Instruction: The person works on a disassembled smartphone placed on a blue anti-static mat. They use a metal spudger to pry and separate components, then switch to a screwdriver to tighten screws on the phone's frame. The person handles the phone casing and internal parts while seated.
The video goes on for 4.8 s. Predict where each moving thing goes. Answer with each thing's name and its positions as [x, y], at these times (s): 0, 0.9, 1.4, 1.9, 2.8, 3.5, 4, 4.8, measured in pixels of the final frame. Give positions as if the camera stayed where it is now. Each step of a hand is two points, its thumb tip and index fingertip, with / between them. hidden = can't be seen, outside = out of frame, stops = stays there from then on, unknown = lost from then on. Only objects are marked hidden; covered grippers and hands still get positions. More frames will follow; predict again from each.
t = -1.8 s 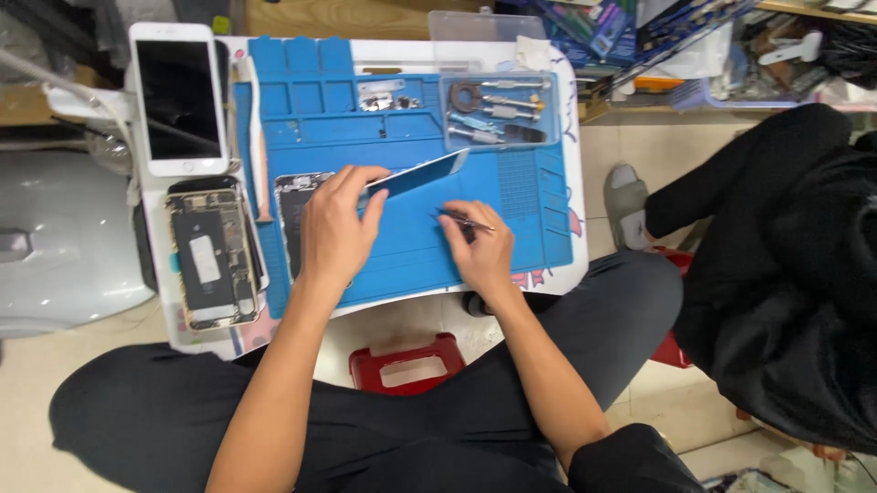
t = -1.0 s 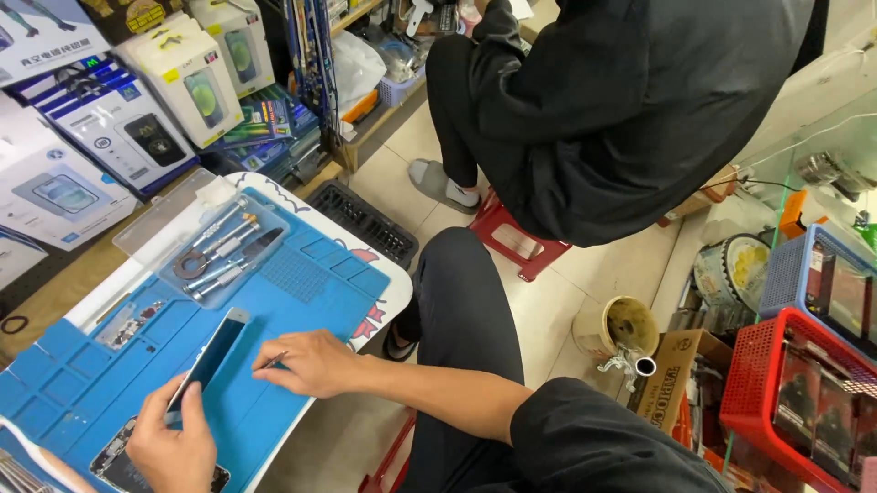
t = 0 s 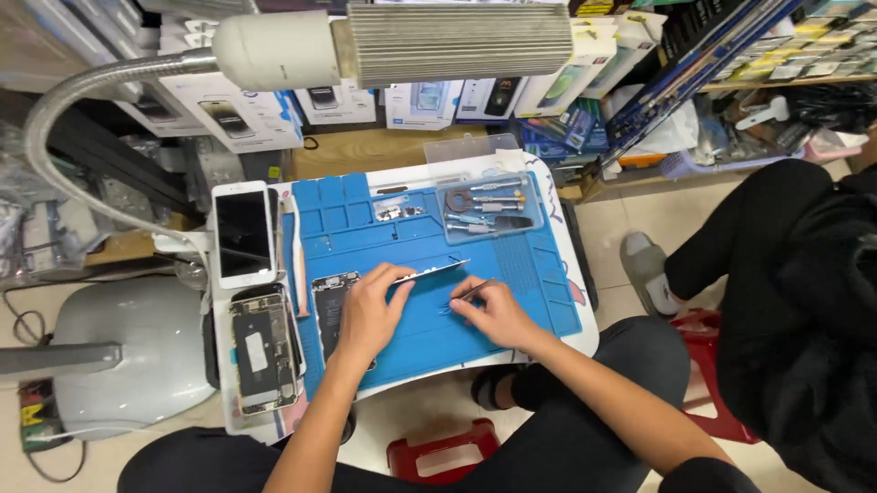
left hand: [407, 280]/[418, 275] [400, 286]/[417, 277] [382, 296]/[400, 279] [379, 294]/[396, 279] stops

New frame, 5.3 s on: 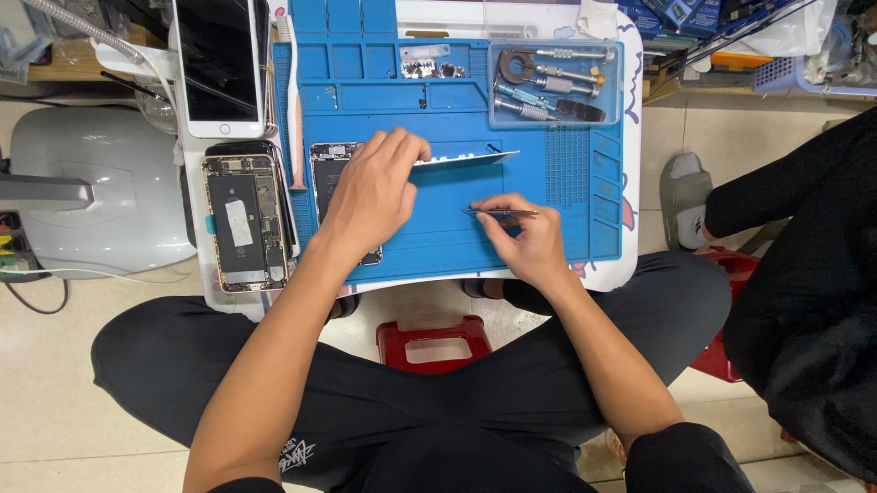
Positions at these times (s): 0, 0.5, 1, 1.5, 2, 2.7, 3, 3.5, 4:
white phone screen assembly: [460, 162] [460, 159] [459, 159] [459, 158] [461, 162] [476, 186] [476, 187] [472, 180] [468, 182]
metal tweezers: [502, 212] [557, 184] [654, 155] [656, 152] [575, 171] [562, 158] [557, 160] [542, 137] [542, 137]
silver precision screwdriver: [563, 85] [563, 85] [563, 85] [563, 85] [563, 85] [563, 85] [563, 85] [560, 83] [586, 86]
left hand: [394, 180]/[425, 164] [397, 181]/[423, 165] [410, 178]/[428, 161] [415, 178]/[430, 161] [431, 172]/[437, 161] [448, 189]/[459, 188] [451, 190]/[458, 188] [437, 194]/[452, 170] [448, 192]/[447, 171]
right hand: [479, 214]/[480, 209] [524, 192]/[526, 188] [622, 166]/[626, 158] [622, 163]/[628, 154] [569, 162]/[557, 154] [589, 152]/[572, 145] [591, 155]/[572, 149] [569, 85]/[567, 73] [571, 89]/[581, 78]

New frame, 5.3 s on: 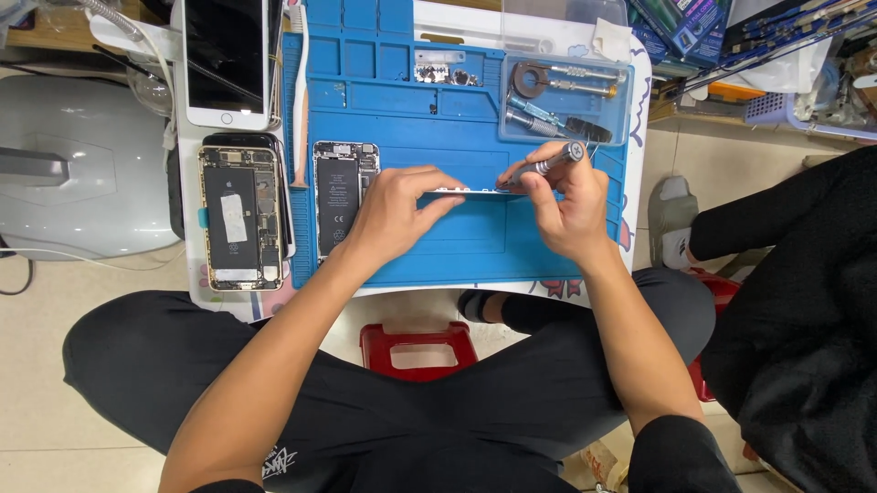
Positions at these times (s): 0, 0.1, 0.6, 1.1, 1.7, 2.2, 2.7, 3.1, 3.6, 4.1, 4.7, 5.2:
silver precision screwdriver: [548, 163] [547, 163] [533, 172] [531, 179] [528, 183] [528, 188] [525, 187] [527, 184] [525, 187] [528, 185] [528, 174] [537, 163]
right hand: [521, 171]/[528, 162] [519, 174]/[526, 163] [504, 183]/[541, 142] [505, 181]/[547, 153] [509, 200]/[548, 161] [524, 191]/[552, 168] [525, 192]/[552, 165] [539, 186]/[553, 161] [538, 188]/[552, 165] [530, 186]/[551, 164] [496, 182]/[547, 140] [500, 180]/[556, 125]

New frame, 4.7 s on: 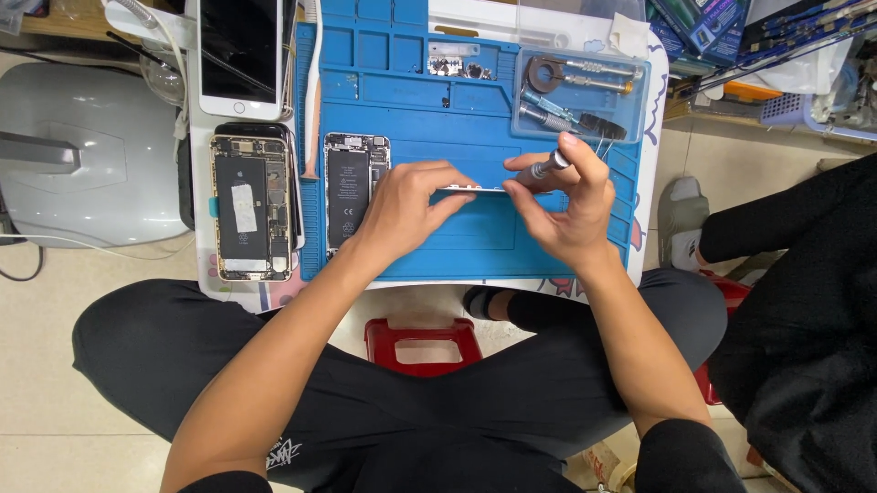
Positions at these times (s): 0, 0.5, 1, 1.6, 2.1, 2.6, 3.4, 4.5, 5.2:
metal tweezers: [599, 155] [599, 155] [599, 155] [599, 155] [599, 155] [599, 155] [599, 155] [599, 155] [593, 180]
silver precision screwdriver: [543, 168] [552, 157] [570, 158] [516, 212] [512, 214] [518, 215] [528, 224] [593, 104] [592, 102]
right hand: [509, 176]/[563, 133] [513, 174]/[573, 118] [531, 171]/[612, 115] [491, 213]/[548, 192] [487, 215]/[539, 195] [492, 216]/[549, 198] [500, 222]/[568, 203] [575, 101]/[584, 94] [607, 180]/[589, 167]

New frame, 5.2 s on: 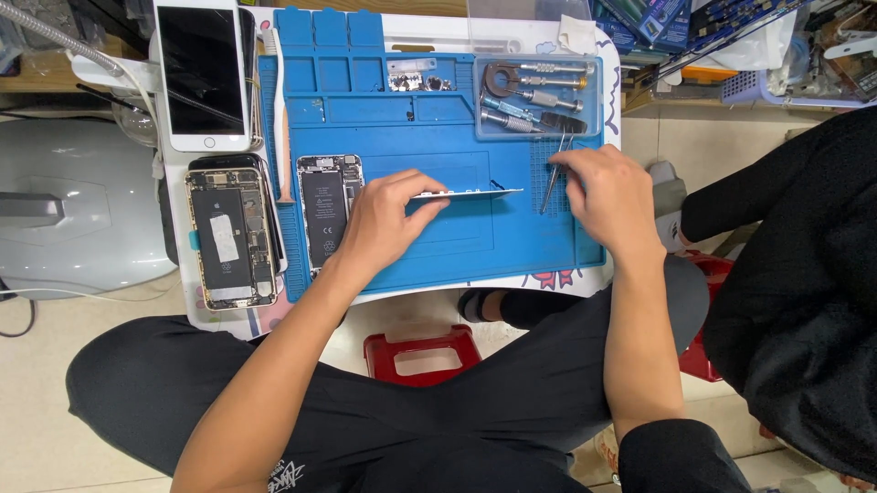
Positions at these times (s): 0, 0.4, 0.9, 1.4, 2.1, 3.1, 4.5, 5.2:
metal tweezers: [554, 175] [624, 176] [570, 181] [512, 231] [489, 227] [484, 230] [484, 232] [660, 171]
right hand: [574, 174]/[555, 163] [598, 151]/[611, 156] [552, 188]/[558, 182] [484, 235]/[495, 234] [464, 228]/[457, 220] [467, 230]/[458, 227] [466, 228]/[457, 230] [633, 165]/[624, 168]

